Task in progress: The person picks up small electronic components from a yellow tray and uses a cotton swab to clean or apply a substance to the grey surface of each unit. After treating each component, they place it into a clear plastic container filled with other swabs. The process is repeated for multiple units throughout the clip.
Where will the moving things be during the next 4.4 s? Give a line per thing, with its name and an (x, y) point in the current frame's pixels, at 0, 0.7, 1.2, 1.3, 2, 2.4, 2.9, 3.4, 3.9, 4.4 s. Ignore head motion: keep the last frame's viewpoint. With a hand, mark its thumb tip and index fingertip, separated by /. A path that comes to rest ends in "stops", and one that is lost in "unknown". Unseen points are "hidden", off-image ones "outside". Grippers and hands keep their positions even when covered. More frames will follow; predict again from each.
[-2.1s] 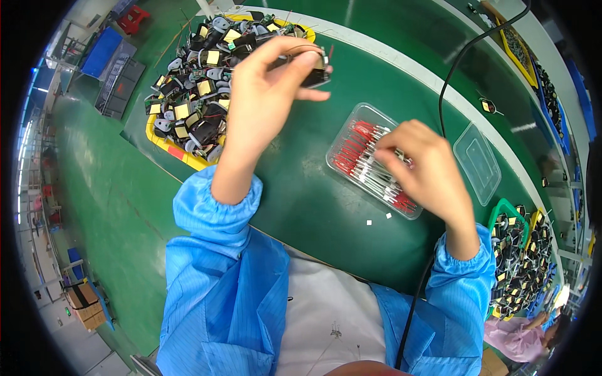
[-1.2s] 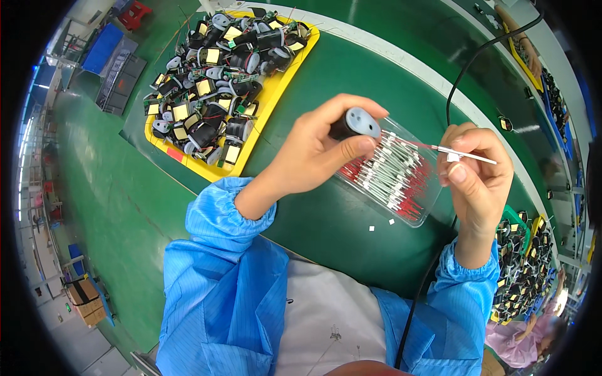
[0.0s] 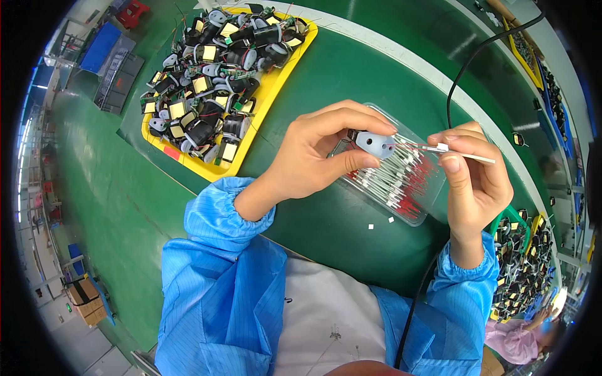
black component with grey cap: (371, 144) (371, 143) (373, 146) (373, 146) (375, 145) (376, 154) (371, 158) (373, 151) (375, 155) (379, 156)
white stick with red wires: (445, 150) (428, 169) (428, 171) (425, 173) (418, 177) (402, 161) (403, 167) (403, 157) (406, 165) (413, 160)
left hand: (376, 168)/(388, 129) (374, 165)/(385, 129) (373, 168)/(386, 134) (373, 168)/(386, 134) (371, 169)/(384, 131) (376, 173)/(389, 134) (376, 183)/(380, 146) (381, 172)/(376, 140) (384, 183)/(380, 146) (388, 182)/(384, 141)
right hand: (438, 156)/(445, 139) (415, 173)/(434, 160) (412, 176)/(430, 159) (411, 178)/(430, 162) (408, 177)/(425, 164) (395, 165)/(405, 150) (397, 168)/(402, 158) (392, 158)/(400, 150) (390, 167)/(401, 159) (399, 168)/(408, 153)

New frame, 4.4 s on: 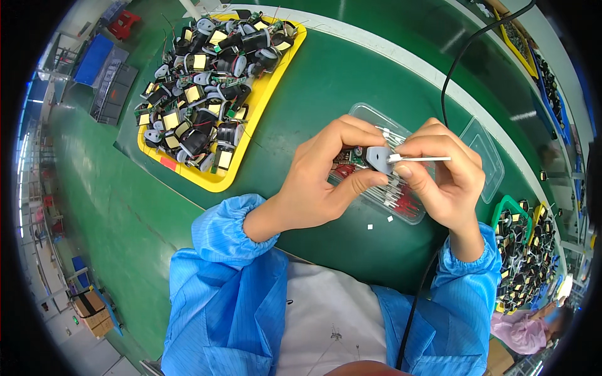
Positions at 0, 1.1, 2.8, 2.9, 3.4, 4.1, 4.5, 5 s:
black component with grey cap: (372, 158) (391, 154) (497, 112) stops
white stick with red wires: (407, 159) (432, 144) (507, 117) (507, 117) (507, 117) hidden hidden hidden
black component with grey cap: hidden hidden (333, 110) (332, 113) (305, 115) (321, 110) (337, 133) (343, 149)
white stick with red wires: hidden hidden hidden hidden hidden (418, 121) (442, 130) (432, 157)
left hand: (383, 182)/(377, 141) (375, 172)/(363, 108) (349, 120)/(350, 84) (349, 128)/(344, 94) (330, 110)/(328, 97) (337, 131)/(335, 91) (355, 161)/(352, 122) (364, 177)/(359, 137)
right hand: (394, 168)/(402, 152) (396, 167)/(406, 125) (370, 174)/(377, 168) (375, 178)/(377, 170) (386, 176)/(386, 170) (439, 145)/(426, 124) (452, 131)/(438, 110) (444, 168)/(442, 145)

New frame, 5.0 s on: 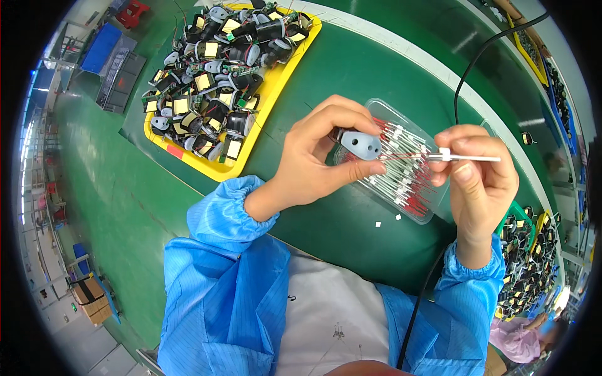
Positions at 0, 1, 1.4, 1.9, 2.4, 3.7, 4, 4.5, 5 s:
black component with grey cap: (357, 144) (363, 166) (363, 167) (364, 168) (364, 166) (376, 170) (376, 175) (373, 163) (371, 157)
white stick with red wires: (448, 157) (447, 184) (439, 188) (436, 186) (428, 190) (410, 171) (411, 173) (406, 164) (404, 157)
left hand: (376, 173)/(375, 133) (382, 188)/(378, 151) (382, 190)/(376, 152) (382, 191)/(378, 154) (381, 189)/(378, 151) (386, 195)/(384, 153) (389, 201)/(389, 157) (391, 181)/(381, 145) (389, 179)/(382, 146)
right hand: (459, 169)/(458, 146) (431, 193)/(456, 175) (424, 195)/(450, 180) (418, 192)/(446, 179) (411, 196)/(440, 184) (398, 178)/(405, 163) (395, 178)/(403, 165) (389, 163)/(400, 157) (390, 159)/(396, 154)

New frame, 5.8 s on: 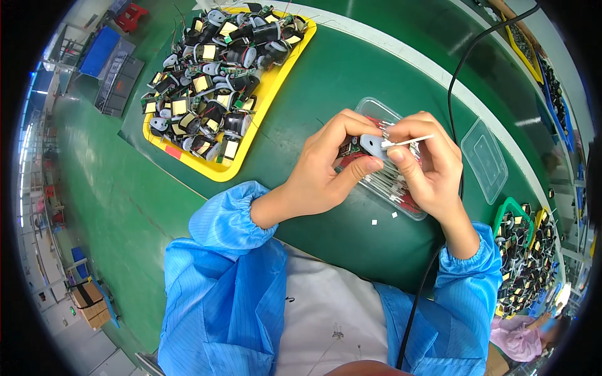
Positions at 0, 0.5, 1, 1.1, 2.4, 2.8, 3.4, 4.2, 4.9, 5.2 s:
black component with grey cap: (366, 146) (416, 113) (484, 84) (483, 81) (523, 128) stops
white stick with red wires: (399, 143) (454, 107) (501, 92) (502, 92) (518, 126) (518, 126) hidden hidden hidden hidden
black component with grey cap: (237, 123) (237, 123) (237, 123) (237, 124) (333, 84) (336, 85) (341, 87) (342, 111) (362, 118) (362, 119)
left hand: (381, 166)/(375, 137) (353, 146)/(344, 85) (240, 130)/(240, 114) (239, 131)/(240, 115) (344, 90)/(322, 90) (344, 91)/(322, 92) (351, 105)/(327, 94) (355, 132)/(351, 76) (369, 137)/(370, 89) (369, 138)/(368, 90)
right hand: (386, 149)/(393, 131) (432, 122)/(440, 99) (490, 81)/(489, 91) (488, 79)/(489, 89) outside outside (332, 348)/(329, 353) (383, 122)/(384, 112) (392, 139)/(397, 128) (394, 158)/(394, 137)

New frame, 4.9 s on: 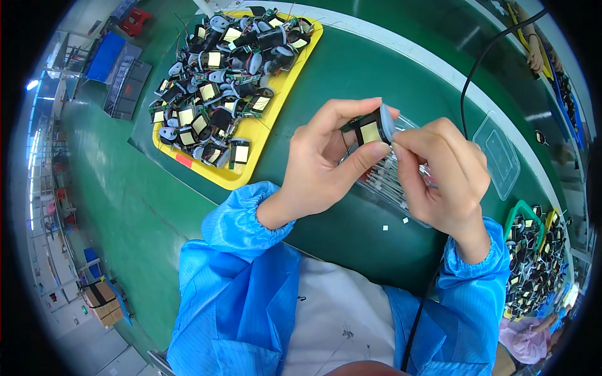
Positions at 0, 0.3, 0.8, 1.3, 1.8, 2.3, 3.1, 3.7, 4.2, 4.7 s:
black component with grey cap: (373, 129) (372, 129) (375, 130) (370, 132) (366, 132) (371, 129) (365, 135) stops
left hand: (380, 148)/(380, 98) (380, 148)/(378, 99) (385, 148)/(380, 98) (383, 149)/(378, 102) (379, 149)/(377, 101) (378, 145)/(378, 101) (380, 155)/(372, 100) (382, 158)/(375, 98) (379, 163)/(371, 102) (373, 153)/(371, 108)
right hand: (403, 150)/(408, 140) (405, 168)/(405, 149) (409, 141)/(409, 131) (404, 144)/(407, 138) (403, 164)/(406, 142) (408, 144)/(412, 136) (396, 173)/(402, 147) (403, 154)/(409, 145) (398, 162)/(404, 149) (399, 157)/(401, 147)

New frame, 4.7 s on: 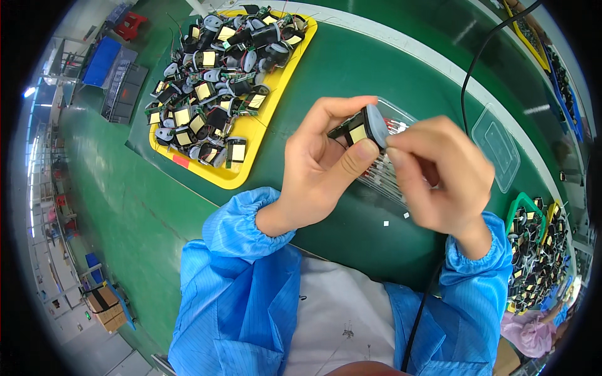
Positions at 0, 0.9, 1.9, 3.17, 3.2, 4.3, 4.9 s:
black component with grey cap: (363, 130) (358, 127) (371, 153) (375, 166) (375, 166) (373, 170) (380, 173)
left hand: (371, 146)/(368, 101) (372, 148)/(359, 93) (386, 184)/(372, 121) (390, 196)/(388, 138) (389, 197)/(388, 139) (391, 206)/(401, 154) (388, 211)/(396, 155)
right hand: (398, 150)/(400, 139) (390, 151)/(393, 138) (403, 171)/(412, 131) (402, 180)/(414, 155) (403, 179)/(415, 154) (408, 188)/(412, 165) (417, 175)/(413, 148)

